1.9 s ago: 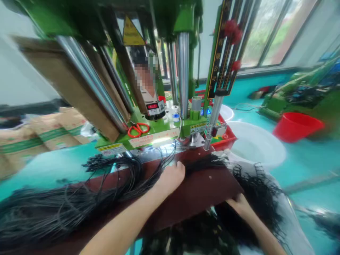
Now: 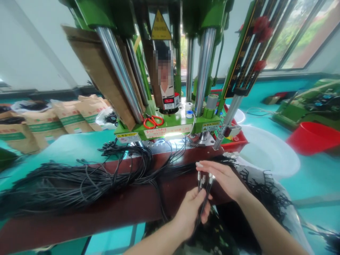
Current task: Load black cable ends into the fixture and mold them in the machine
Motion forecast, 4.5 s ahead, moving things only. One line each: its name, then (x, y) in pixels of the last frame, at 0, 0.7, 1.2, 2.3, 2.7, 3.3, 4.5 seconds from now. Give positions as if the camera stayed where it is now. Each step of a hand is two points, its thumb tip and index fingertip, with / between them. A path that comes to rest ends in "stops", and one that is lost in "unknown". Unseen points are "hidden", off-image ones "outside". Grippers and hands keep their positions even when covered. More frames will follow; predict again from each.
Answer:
bunch of black cables with metal plugs: (202, 198) (204, 202) (202, 208) (195, 192) (197, 193) (195, 196) (194, 201)
left hand: (204, 188)/(209, 197) (213, 188)/(214, 197) (209, 179)/(212, 194) (209, 175)/(205, 179) (211, 176)/(207, 180) (205, 174)/(202, 179) (196, 168)/(197, 176)
right hand: (209, 167)/(201, 163) (213, 170)/(202, 161) (194, 182)/(182, 174) (213, 170)/(207, 167) (214, 169)/(208, 165) (211, 172)/(207, 166) (210, 173)/(207, 167)

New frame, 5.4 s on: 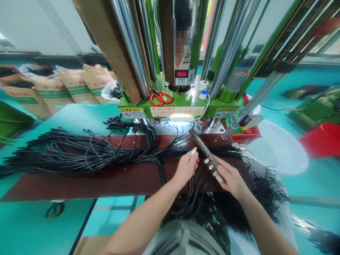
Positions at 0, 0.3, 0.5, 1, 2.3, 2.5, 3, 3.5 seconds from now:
bunch of black cables with metal plugs: (195, 188) (195, 192) (194, 191) (192, 191) (189, 197) (189, 197) (187, 197) (190, 178)
metal fixture bar: (206, 152) (205, 155) (205, 155) (205, 157) (200, 165) (199, 164) (198, 164) (209, 148)
left hand: (199, 153)/(199, 163) (203, 156)/(198, 169) (203, 156)/(197, 169) (189, 150)/(187, 158) (186, 159)/(182, 173) (186, 158)/(180, 171) (186, 157)/(182, 169) (176, 158)/(178, 162)
right hand: (216, 164)/(211, 156) (217, 166)/(211, 157) (216, 166)/(211, 157) (215, 167)/(210, 158) (213, 172)/(206, 163) (213, 172)/(206, 163) (211, 173)/(204, 163) (224, 154)/(218, 148)

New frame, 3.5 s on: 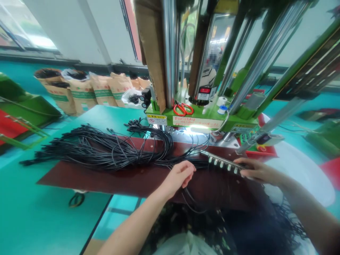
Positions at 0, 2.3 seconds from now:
bunch of black cables with metal plugs: (205, 190) (196, 171)
right hand: (240, 170)/(233, 163) (198, 149)/(200, 143)

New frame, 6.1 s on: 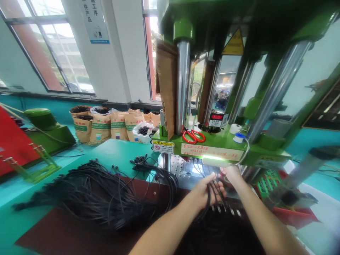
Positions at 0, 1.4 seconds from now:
right hand: (223, 156)/(219, 159) (237, 197)/(233, 194)

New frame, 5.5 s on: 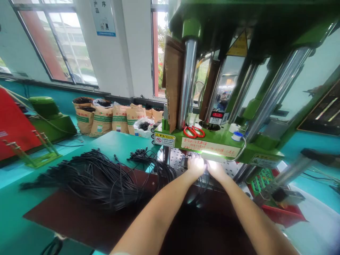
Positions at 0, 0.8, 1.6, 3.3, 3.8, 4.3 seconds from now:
bunch of black cables with metal plugs: (201, 184) (201, 184) (203, 182) (201, 196) stops
dark brown sliding table board: (159, 216) (159, 216) (159, 216) (160, 225) (161, 224) (160, 226)
left hand: (205, 163)/(204, 160) (200, 158)/(202, 158) (199, 162)/(198, 154) (135, 252)/(129, 237) (133, 248)/(128, 246) (134, 249)/(129, 236)

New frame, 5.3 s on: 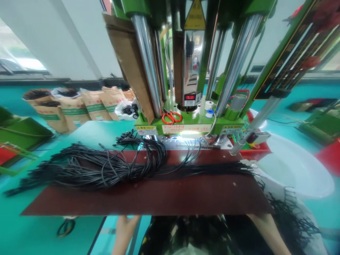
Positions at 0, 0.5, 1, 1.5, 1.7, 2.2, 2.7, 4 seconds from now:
bunch of black cables with metal plugs: hidden hidden hidden (225, 167) (229, 177) (219, 198) (218, 199) (134, 154)
left hand: (140, 207)/(137, 202) (186, 230)/(187, 208) (213, 171)/(209, 166) (216, 170)/(212, 168) (218, 183)/(211, 180) (212, 223)/(208, 219) (227, 190)/(227, 204) (149, 149)/(159, 163)
right hand: (243, 204)/(246, 191) (250, 205)/(251, 192) (264, 210)/(265, 195) (260, 198)/(256, 186) (258, 179)/(249, 165) (221, 184)/(215, 183) (225, 164)/(213, 157) unknown

